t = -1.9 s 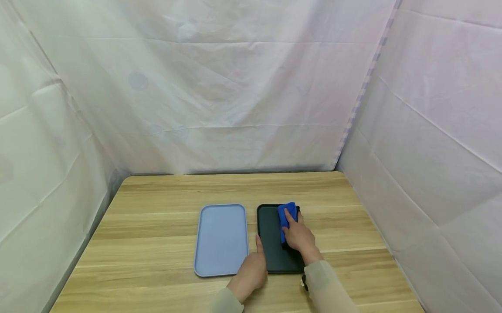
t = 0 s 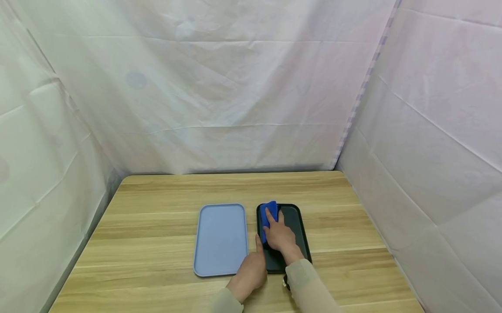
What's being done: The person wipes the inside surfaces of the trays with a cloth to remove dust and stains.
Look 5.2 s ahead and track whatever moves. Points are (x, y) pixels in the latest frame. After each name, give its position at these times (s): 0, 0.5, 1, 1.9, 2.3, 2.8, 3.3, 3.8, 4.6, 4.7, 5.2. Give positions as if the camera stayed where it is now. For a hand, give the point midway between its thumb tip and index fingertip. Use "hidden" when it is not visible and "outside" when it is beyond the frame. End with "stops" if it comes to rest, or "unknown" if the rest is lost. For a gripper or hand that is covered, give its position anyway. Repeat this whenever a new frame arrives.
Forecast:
folded blue cloth: (270, 221) (269, 221) (269, 225) (271, 232) (271, 234) (273, 238) (277, 239) (283, 240) (290, 238) (290, 238) (289, 234)
right hand: (265, 219) (264, 220) (264, 223) (264, 232) (264, 235) (268, 238) (274, 239) (280, 240) (286, 238) (286, 237) (285, 233)

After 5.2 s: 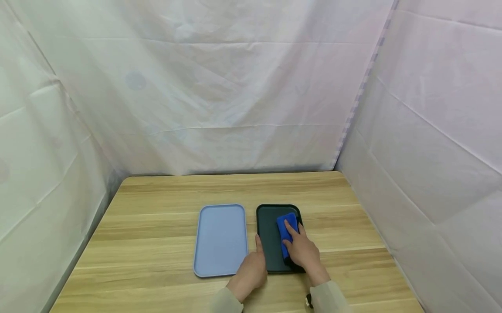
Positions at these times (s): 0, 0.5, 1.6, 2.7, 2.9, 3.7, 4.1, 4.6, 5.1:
folded blue cloth: (289, 234) (288, 230) (288, 224) (276, 222) (273, 221) (269, 222) (269, 225) (270, 229) (271, 233)
right hand: (285, 233) (284, 228) (284, 221) (272, 219) (269, 219) (265, 221) (264, 224) (264, 229) (265, 234)

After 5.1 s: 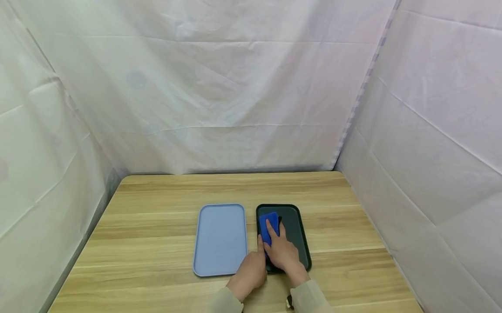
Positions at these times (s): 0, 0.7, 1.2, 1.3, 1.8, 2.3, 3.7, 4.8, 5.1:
folded blue cloth: (271, 233) (271, 237) (275, 239) (276, 239) (283, 240) (287, 240) (289, 230) (286, 222) (281, 221)
right hand: (265, 234) (266, 239) (271, 240) (272, 240) (279, 241) (284, 241) (285, 228) (282, 220) (277, 219)

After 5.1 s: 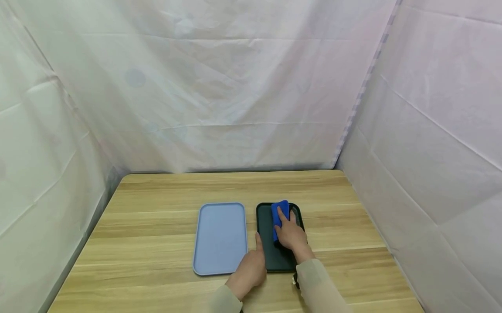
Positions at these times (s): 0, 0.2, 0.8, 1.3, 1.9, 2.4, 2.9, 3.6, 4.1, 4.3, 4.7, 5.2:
folded blue cloth: (281, 220) (278, 220) (272, 219) (268, 220) (269, 225) (270, 230) (271, 233) (273, 237) (278, 239) (281, 239) (286, 239) (289, 238)
right hand: (277, 218) (274, 217) (268, 218) (264, 219) (264, 225) (265, 230) (265, 233) (269, 239) (275, 240) (277, 240) (282, 240) (285, 236)

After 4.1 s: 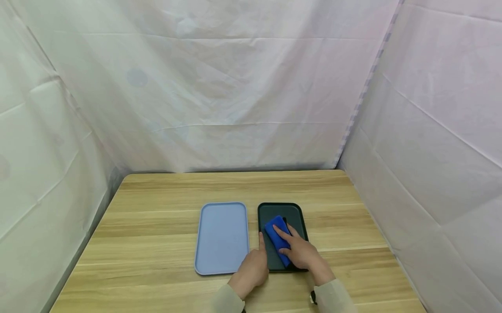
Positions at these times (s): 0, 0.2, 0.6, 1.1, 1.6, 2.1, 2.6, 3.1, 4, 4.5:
folded blue cloth: (280, 239) (282, 239) (287, 239) (290, 238) (290, 233) (290, 229) (289, 224) (288, 221) (278, 220) (273, 220)
right hand: (277, 240) (279, 240) (283, 240) (286, 236) (287, 231) (286, 226) (285, 223) (284, 218) (274, 216) (269, 216)

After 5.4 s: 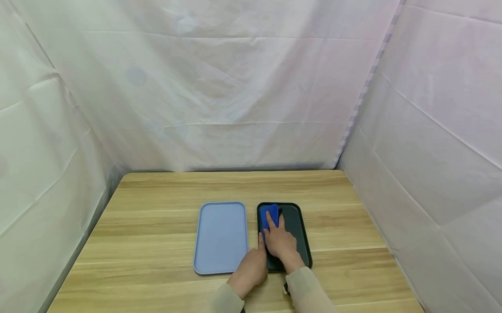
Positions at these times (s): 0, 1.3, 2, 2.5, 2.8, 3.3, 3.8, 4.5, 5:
folded blue cloth: (270, 223) (272, 237) (279, 239) (284, 239) (287, 239) (288, 238) (289, 238) (306, 223) (316, 218)
right hand: (265, 222) (266, 235) (274, 238) (280, 239) (282, 239) (283, 238) (285, 236) (304, 218) (315, 210)

